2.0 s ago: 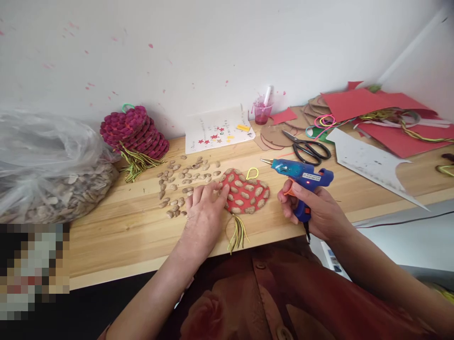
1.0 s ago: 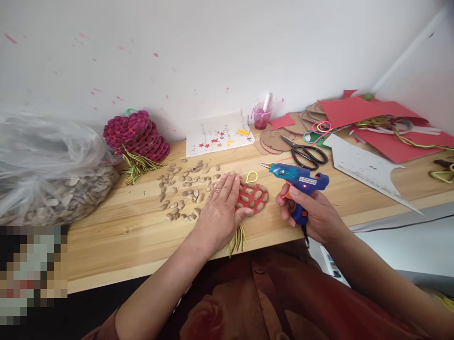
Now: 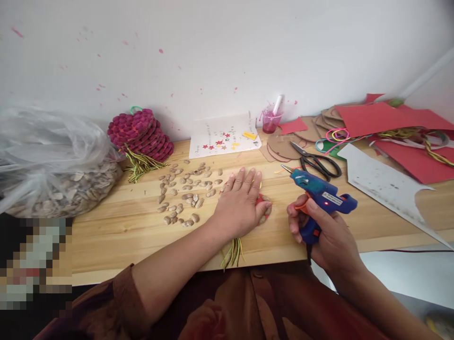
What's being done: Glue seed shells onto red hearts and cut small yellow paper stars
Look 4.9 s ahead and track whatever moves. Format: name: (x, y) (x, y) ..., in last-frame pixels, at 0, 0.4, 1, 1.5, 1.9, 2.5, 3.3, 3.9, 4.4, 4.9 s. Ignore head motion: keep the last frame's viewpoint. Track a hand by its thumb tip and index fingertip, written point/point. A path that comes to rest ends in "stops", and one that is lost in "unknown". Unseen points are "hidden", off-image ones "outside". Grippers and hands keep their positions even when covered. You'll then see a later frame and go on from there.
blue hot glue gun: (321, 195) (320, 197) (317, 199) (317, 199) (313, 200) (312, 200) (314, 199) (314, 198) (315, 201) (323, 200)
red heart with tan seed shells: (261, 206) (260, 208) (245, 210) (239, 220) (99, 249) (95, 243) (109, 237) stops
red heart with magenta seed shells: (131, 125) (131, 125) (131, 125) (131, 125) (131, 125) (131, 125) (131, 125) (130, 130) (150, 139) (238, 202)
left hand: (270, 203)/(259, 176) (261, 195)/(256, 172) (232, 207)/(220, 181) (222, 215)/(213, 183) (91, 241)/(80, 212) (92, 206)/(102, 208) (137, 145)/(121, 143) (104, 130)/(111, 130) (131, 147)/(121, 147) (218, 215)/(212, 217)
right hand: (304, 199)/(300, 205) (308, 200)/(301, 204) (303, 201)/(298, 206) (301, 200)/(297, 207) (298, 205)/(293, 209) (295, 203)/(292, 205) (294, 203)/(292, 204) (295, 204)/(292, 204) (298, 206)/(293, 210) (308, 204)/(300, 208)

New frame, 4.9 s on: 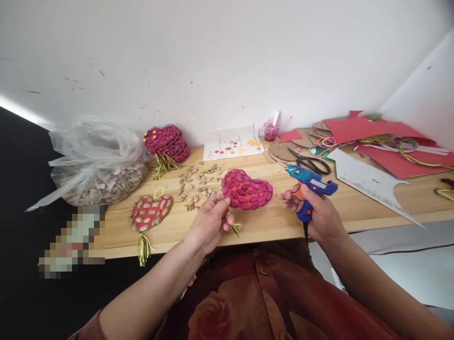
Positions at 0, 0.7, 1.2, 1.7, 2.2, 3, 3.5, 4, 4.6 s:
blue hot glue gun: (311, 182) (309, 183) (304, 171) (297, 154) stops
red heart with magenta seed shells: (246, 190) (256, 196) stops
small red paper star: (216, 152) (216, 152) (216, 152) (216, 152) (216, 152) (217, 152) (217, 150) (218, 151) (251, 158)
left hand: (232, 196)/(226, 200) (249, 219)/(247, 214) (218, 172)/(219, 174) (215, 151)/(217, 152) (213, 150)/(215, 151) (216, 152)/(214, 151) (216, 150)/(214, 151) (217, 152)/(215, 152) (251, 161)/(246, 157)
right hand: (300, 185)/(295, 192) (296, 184)/(293, 190) (293, 172)/(290, 181) (283, 156)/(282, 163) (288, 156)/(285, 165) (286, 158)/(284, 167) stops

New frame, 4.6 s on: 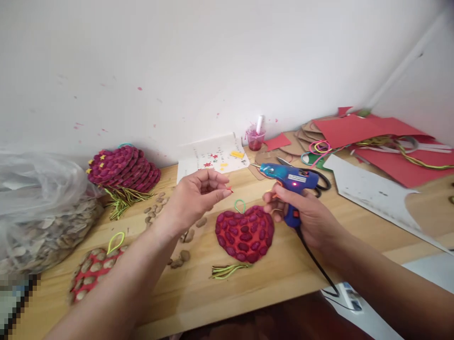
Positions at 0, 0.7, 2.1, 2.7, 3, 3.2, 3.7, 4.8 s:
blue hot glue gun: (293, 179) (279, 196) (279, 198) (273, 198) (275, 196) (272, 196) (279, 206) (266, 220)
small red paper star: (231, 191) (256, 217) (252, 216) (249, 216) (226, 210) (222, 213) (228, 217) (226, 217)
left hand: (232, 193)/(226, 185) (256, 218)/(255, 209) (255, 218)/(249, 219) (249, 218)/(245, 220) (227, 209)/(224, 212) (221, 213)/(219, 215) (227, 219)/(227, 222) (223, 217)/(224, 221)
right hand: (275, 188)/(274, 193) (256, 218)/(261, 216) (255, 218)/(260, 215) (253, 217)/(259, 218) (256, 208)/(259, 214) (256, 206)/(259, 215) (267, 216)/(268, 227) (256, 232)/(256, 235)

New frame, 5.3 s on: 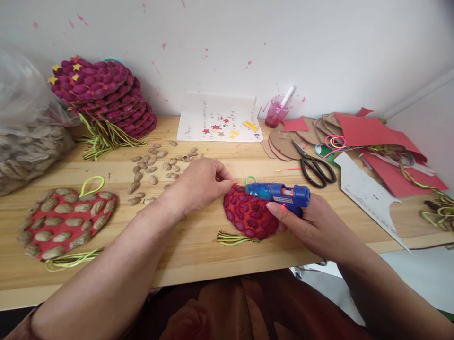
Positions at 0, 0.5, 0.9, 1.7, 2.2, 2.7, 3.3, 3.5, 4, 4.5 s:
blue hot glue gun: (282, 195) (282, 196) (285, 196) (296, 191) stops
left hand: (230, 185)/(230, 189) (231, 186)/(231, 190) (233, 185)/(231, 189) (237, 184)/(234, 188) (235, 184)/(235, 186) (235, 180)/(235, 181) (228, 187)/(238, 187) (229, 192)/(240, 183) (228, 191)/(241, 188) (221, 190)/(241, 189)
right hand: (269, 205)/(268, 212) (270, 206)/(272, 216) (273, 206)/(280, 221) (283, 199)/(276, 208) (283, 199)/(275, 208) (282, 198)/(276, 211) (284, 197)/(278, 209) stops

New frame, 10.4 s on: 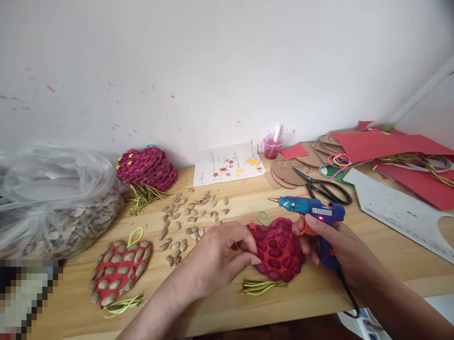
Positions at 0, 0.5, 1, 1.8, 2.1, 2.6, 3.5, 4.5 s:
left hand: (258, 262)/(257, 259) (359, 332)/(363, 334) unknown
right hand: (304, 214)/(299, 232) (304, 213)/(298, 230) (311, 211)/(304, 227) (313, 212)/(303, 227) (312, 211)/(302, 227) stops

